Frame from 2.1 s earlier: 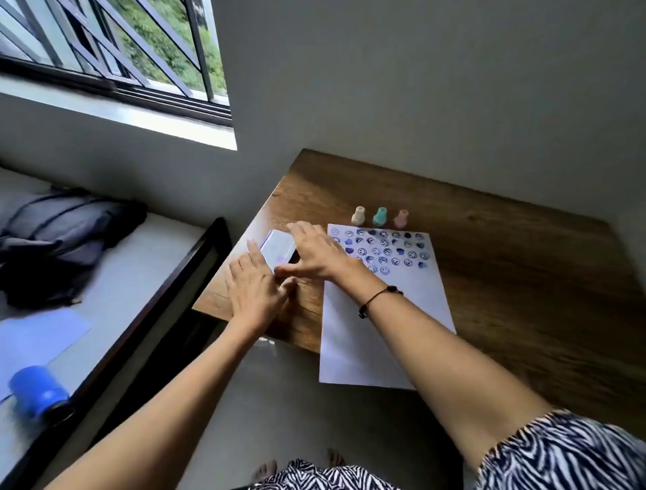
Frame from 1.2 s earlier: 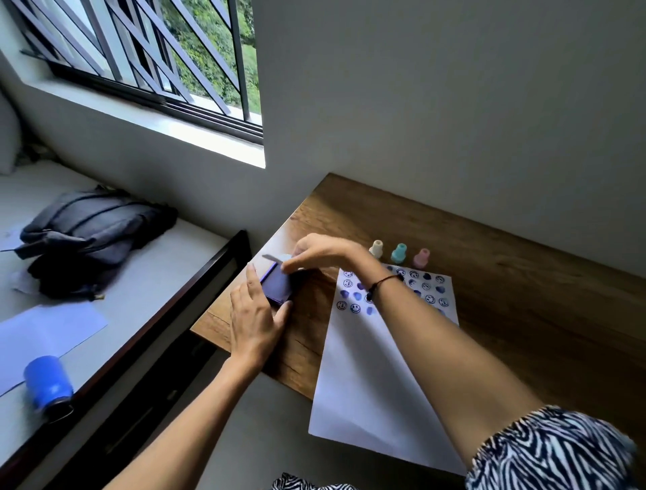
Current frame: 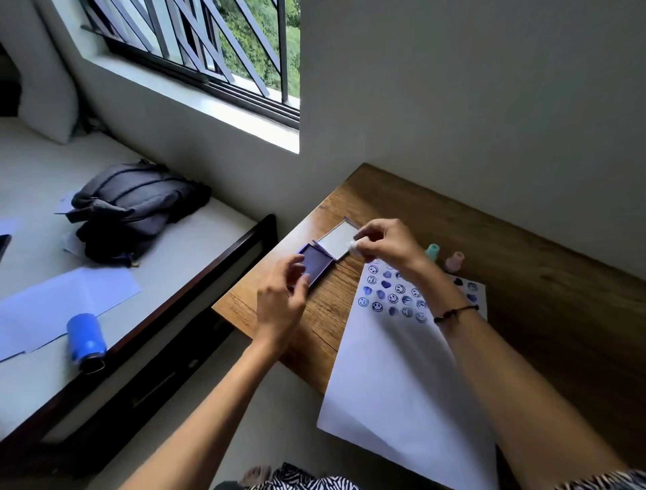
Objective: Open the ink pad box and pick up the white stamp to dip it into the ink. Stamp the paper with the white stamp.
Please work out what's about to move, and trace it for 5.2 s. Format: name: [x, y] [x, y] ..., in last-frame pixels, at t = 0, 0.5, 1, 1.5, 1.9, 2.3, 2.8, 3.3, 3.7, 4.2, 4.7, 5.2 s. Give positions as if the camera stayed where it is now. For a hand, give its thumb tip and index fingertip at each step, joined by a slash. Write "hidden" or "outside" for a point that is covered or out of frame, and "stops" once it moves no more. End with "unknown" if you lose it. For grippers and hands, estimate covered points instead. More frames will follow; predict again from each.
white stamp: [356, 247] [312, 271] [308, 243] [358, 261] [396, 275] [432, 288] [447, 320] [437, 319] [435, 318] [455, 317] [462, 342] [464, 328]
white stamp cap: hidden [304, 270] [283, 260] [276, 272] [272, 271] [382, 303] [400, 322] [419, 340] [417, 340] [416, 343] [434, 331] [449, 322]
left hand: [307, 274]/[303, 256] [307, 277]/[311, 268] [282, 256]/[287, 260] [277, 273]/[280, 272] [273, 272]/[277, 271] [381, 309]/[379, 299] [415, 345]/[409, 335] [422, 338]/[415, 330] [419, 340]/[416, 332] [415, 345]/[413, 334] [436, 337]/[437, 323] [447, 325]/[450, 316]
right hand: [357, 248]/[357, 241] [312, 270]/[308, 266] [312, 241]/[307, 237] [311, 254]/[300, 250] [294, 261]/[291, 260] [426, 289]/[430, 283] [450, 321]/[448, 316] [448, 318]/[442, 305] [444, 318]/[438, 304] [457, 320]/[456, 310] [456, 342]/[461, 331] [461, 324]/[465, 314]

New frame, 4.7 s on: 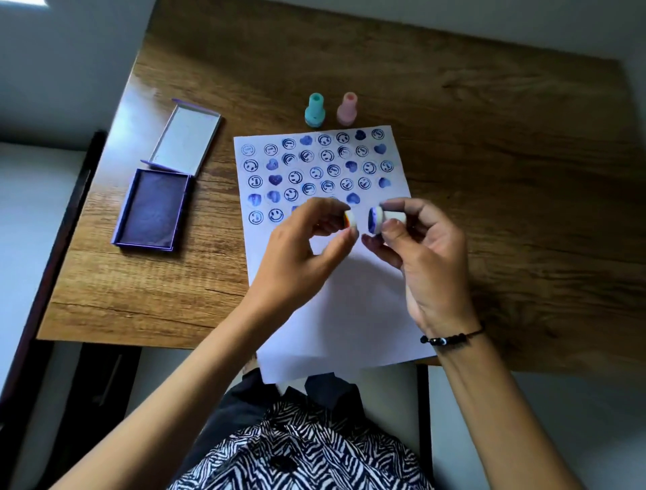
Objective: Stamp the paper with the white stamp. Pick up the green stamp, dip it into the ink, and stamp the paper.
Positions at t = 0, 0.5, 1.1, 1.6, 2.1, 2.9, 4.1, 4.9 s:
white stamp: [386, 220] [384, 207] [280, 90] [276, 100] stops
green stamp: [315, 110] [315, 110] [315, 110] [315, 110] [265, 174] [151, 199] [351, 199] [334, 215]
white stamp cap: [350, 221] [364, 207] hidden hidden hidden hidden hidden hidden
green stamp cap: hidden hidden hidden hidden [252, 180] [124, 244] [320, 222] [314, 225]
left hand: [355, 228]/[351, 209] [362, 211]/[363, 195] [308, 188]/[298, 169] [279, 215]/[265, 191] [249, 190]/[240, 171] [121, 244]/[125, 240] [316, 233]/[314, 205] [311, 235]/[310, 209]
right hand: [379, 220]/[381, 208] [378, 203]/[380, 192] [279, 77]/[268, 78] [294, 97]/[292, 70] [262, 171]/[253, 162] [151, 193]/[137, 191] [347, 200]/[343, 191] [338, 213]/[329, 199]

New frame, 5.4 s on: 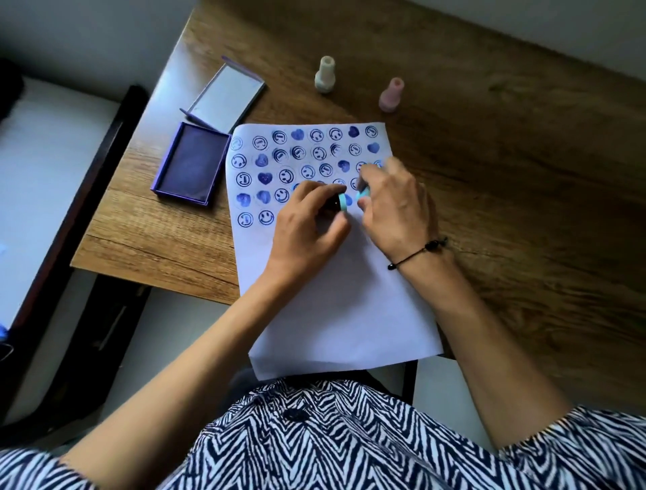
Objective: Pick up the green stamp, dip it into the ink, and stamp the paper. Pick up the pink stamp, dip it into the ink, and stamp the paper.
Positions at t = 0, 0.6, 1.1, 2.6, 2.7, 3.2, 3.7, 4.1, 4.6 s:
green stamp: [364, 193] [388, 186] [350, 153] [320, 99] stops
pink stamp: [391, 95] [391, 95] [391, 95] [203, 144] [191, 129] [208, 126] [223, 123] [404, 188] [392, 201]
green stamp cap: [342, 202] [359, 193] [334, 155] hidden hidden hidden hidden hidden hidden
pink stamp cap: hidden hidden hidden [203, 180] [196, 196] [192, 198] [285, 195] [352, 192] [354, 196]
left hand: [340, 209]/[343, 183] [356, 200]/[361, 178] [335, 158]/[345, 150] [201, 173]/[208, 180] [190, 184]/[199, 194] [189, 187]/[200, 197] [223, 170]/[231, 170] [355, 195]/[352, 176] [356, 198]/[351, 181]
right hand: [366, 190]/[360, 177] [386, 182]/[387, 171] [342, 150]/[342, 140] [203, 146]/[201, 138] [191, 127]/[183, 120] [197, 126]/[185, 126] [227, 118]/[213, 112] [394, 185]/[395, 177] [399, 193]/[394, 186]

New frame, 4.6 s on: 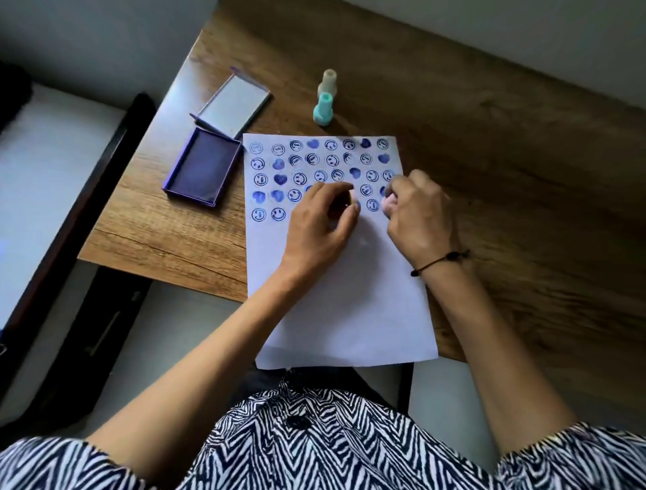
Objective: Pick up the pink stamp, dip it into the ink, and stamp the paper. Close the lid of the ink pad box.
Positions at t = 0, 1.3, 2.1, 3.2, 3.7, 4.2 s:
purple ink pad box with white lid: [217, 138] [217, 138] [217, 138] [232, 147] [230, 140] [211, 140]
pink stamp: [390, 204] [423, 207] [376, 185] hidden [350, 112] [350, 112]
pink stamp cap: [353, 198] [355, 194] [357, 184] hidden hidden hidden
left hand: [356, 200]/[351, 184] [358, 201]/[353, 181] [359, 184]/[359, 186] [251, 110]/[220, 97] [260, 86]/[220, 76] [220, 145]/[180, 91]
right hand: [396, 197]/[391, 191] [408, 203]/[417, 198] [359, 177]/[364, 179] [329, 80]/[325, 63] [269, 89]/[266, 98] [199, 91]/[192, 121]

